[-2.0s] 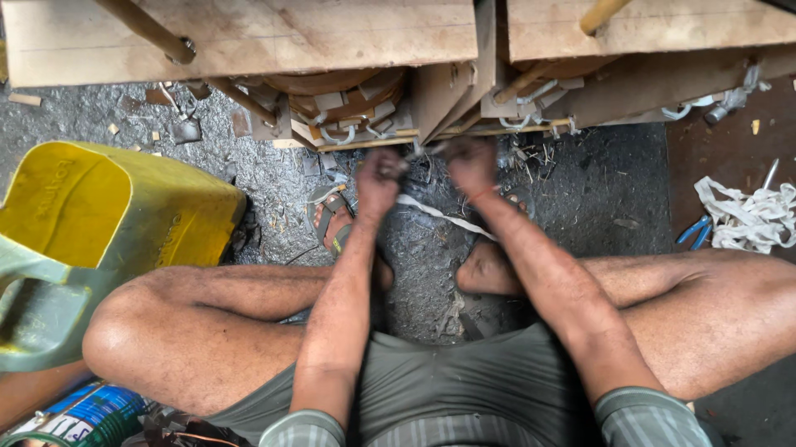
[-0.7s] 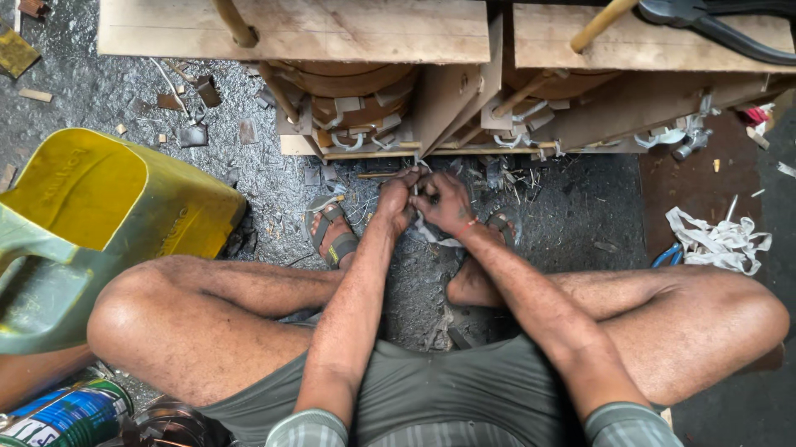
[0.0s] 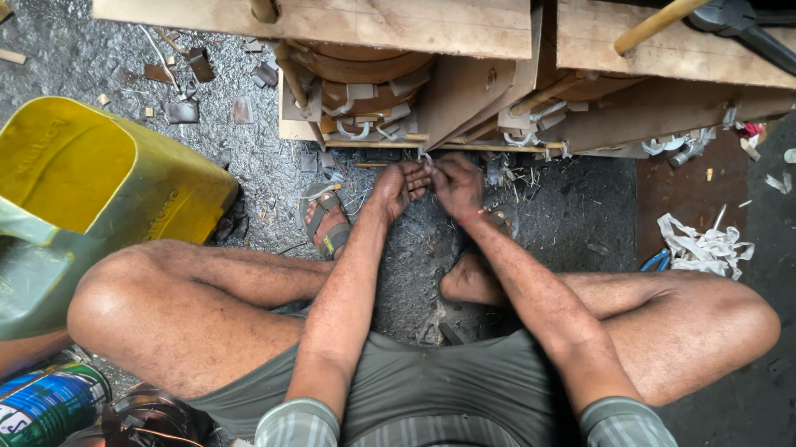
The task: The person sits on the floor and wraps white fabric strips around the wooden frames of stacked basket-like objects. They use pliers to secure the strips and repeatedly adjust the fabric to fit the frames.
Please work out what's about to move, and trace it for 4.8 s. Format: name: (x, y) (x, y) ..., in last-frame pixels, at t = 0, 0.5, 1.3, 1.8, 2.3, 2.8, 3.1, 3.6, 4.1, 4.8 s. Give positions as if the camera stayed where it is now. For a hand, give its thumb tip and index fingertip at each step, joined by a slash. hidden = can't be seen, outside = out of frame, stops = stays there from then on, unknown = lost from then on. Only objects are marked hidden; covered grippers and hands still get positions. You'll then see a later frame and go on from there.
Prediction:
black-handled pliers: (746, 27) (746, 27) (746, 27) (746, 27) (746, 27) (719, 74) (523, 209) (465, 184) (447, 176) (443, 174)
white fabric strip: (427, 161) (423, 159) (439, 181) (445, 203) (468, 219) (454, 228) (452, 228) (453, 233) (450, 228) (449, 227)
left hand: (421, 157)/(431, 158) (420, 160)/(430, 159) (430, 178)/(431, 169) (404, 177)/(409, 169) (436, 140)/(431, 144) (424, 145)/(419, 147) (425, 142)/(421, 142) (421, 152)/(421, 145) (419, 157)/(426, 162) (417, 156)/(423, 162)
right hand: (424, 160)/(425, 154) (422, 168)/(421, 156) (439, 175)/(425, 161) (445, 160)/(442, 155) (557, 175)/(562, 176) (705, 124)/(741, 135) (519, 229)/(513, 238) (457, 192)/(464, 192) (439, 184)/(444, 177) (433, 199)/(448, 181)

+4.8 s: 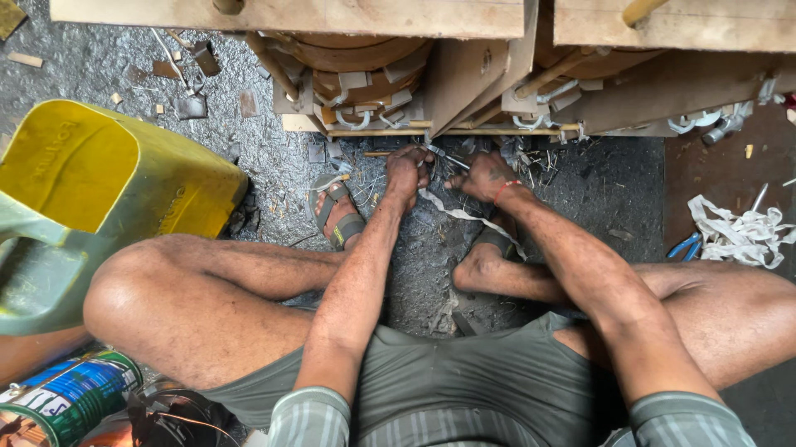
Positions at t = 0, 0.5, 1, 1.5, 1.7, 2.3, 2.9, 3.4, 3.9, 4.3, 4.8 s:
black-handled pliers: (453, 160) (596, 180) hidden hidden hidden outside stops
white fabric strip: (460, 215) (471, 218) (497, 224) (460, 208) (442, 188) (459, 202) (441, 145) (447, 165) (433, 178) (428, 145) (431, 147)
left hand: (426, 142)/(432, 148) (433, 146)/(437, 154) (479, 172)/(479, 164) (389, 169)/(379, 154) (406, 161)/(397, 143) (449, 132)/(446, 118) (404, 113)/(409, 109) (423, 113)/(421, 112) (424, 154)/(419, 161) (428, 154)/(426, 158) (433, 151)/(427, 162)
right hand: (444, 186)/(460, 167) (598, 197)/(586, 170) (673, 129)/(679, 117) (457, 159)/(454, 153) (445, 124)/(441, 118) (448, 114)/(439, 105) (437, 136)/(436, 122) (444, 165)/(450, 138) (433, 141)/(438, 106) (408, 153)/(440, 108) (429, 174)/(429, 147)

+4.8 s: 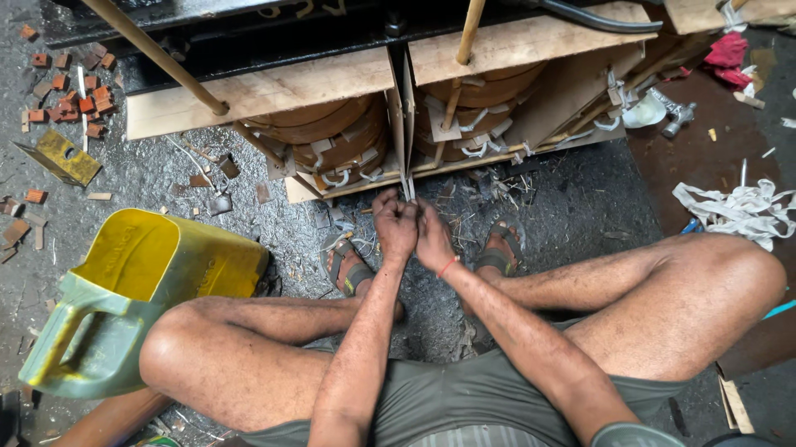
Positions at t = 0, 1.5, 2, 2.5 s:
white fabric strip: (409, 192) hidden (407, 178) (408, 244)
left hand: (412, 196)/(409, 206) (421, 211)/(426, 198) (419, 206)/(420, 197) (408, 190)/(411, 203)
right hand: (412, 214)/(408, 193) (402, 173)/(418, 182) (395, 175)/(413, 181) (414, 197)/(416, 194)

